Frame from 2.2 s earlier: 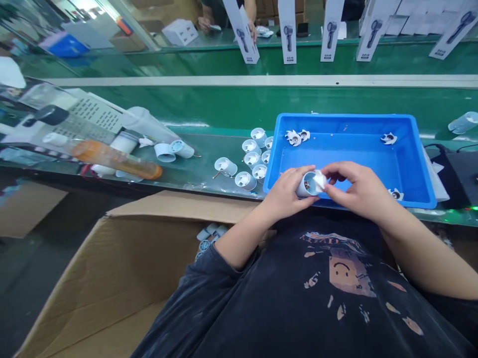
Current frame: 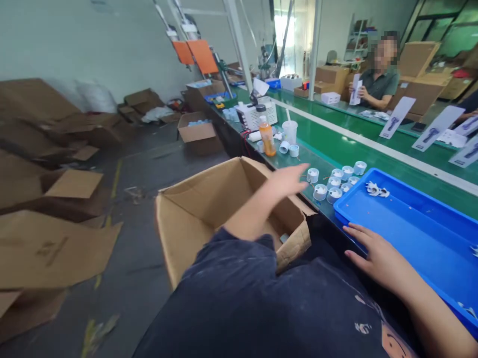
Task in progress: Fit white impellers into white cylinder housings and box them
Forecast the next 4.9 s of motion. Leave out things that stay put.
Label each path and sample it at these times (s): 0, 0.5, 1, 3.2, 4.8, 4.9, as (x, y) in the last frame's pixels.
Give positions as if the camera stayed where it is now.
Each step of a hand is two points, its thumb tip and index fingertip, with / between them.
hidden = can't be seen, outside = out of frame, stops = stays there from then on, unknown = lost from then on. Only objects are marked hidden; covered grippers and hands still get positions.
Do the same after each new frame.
large open cardboard box: (220, 214) (238, 235) (161, 180) (280, 189) stops
white cylinder housing: hidden hidden hidden (339, 192) (332, 211) (339, 220)
left hand: (301, 186)/(305, 166) (183, 237)/(175, 243) (70, 252)/(51, 241) (350, 222)/(373, 198) (340, 222)/(341, 206) (343, 230)/(347, 213)
right hand: (349, 248)/(341, 228) (288, 208)/(288, 200) (294, 203)/(292, 185) outside unknown

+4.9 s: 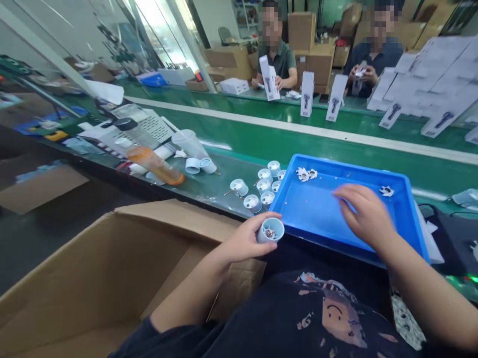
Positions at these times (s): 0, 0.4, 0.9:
white cylinder housing: (270, 232) (255, 231) (269, 204)
white impeller: (303, 176) (306, 174) (309, 191)
left hand: (276, 243)/(279, 217) (257, 246)/(266, 217) (273, 217)/(277, 188)

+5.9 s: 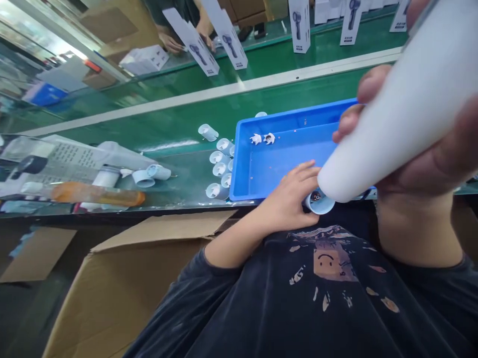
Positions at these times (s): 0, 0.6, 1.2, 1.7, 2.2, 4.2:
white dispenser bottle with green cap: (407, 109) (396, 137) (414, 178) (414, 178) (414, 178) hidden
white cylinder housing: (320, 201) (328, 211) (213, 215) (194, 224) (223, 196) (212, 215)
white impeller: (269, 138) (269, 138) (269, 138) (223, 137) (244, 160) (148, 217)
left hand: (319, 212)/(333, 187) (347, 223)/(336, 206) (233, 220)/(225, 196) (214, 230)/(200, 207) (234, 207)/(230, 184) (227, 207)/(210, 201)

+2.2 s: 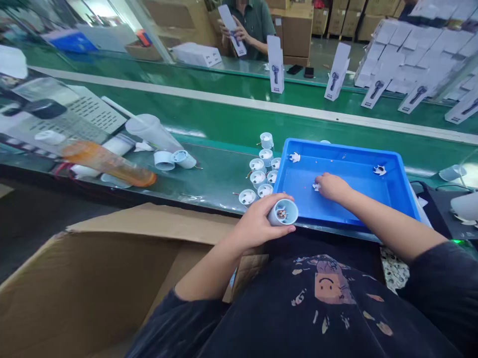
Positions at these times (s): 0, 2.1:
white cylinder housing: (283, 213) (283, 232)
white impeller: (317, 186) (286, 233)
left hand: (295, 227)/(291, 202) (294, 226)/(283, 217)
right hand: (320, 188)/(318, 184) (280, 236)/(263, 205)

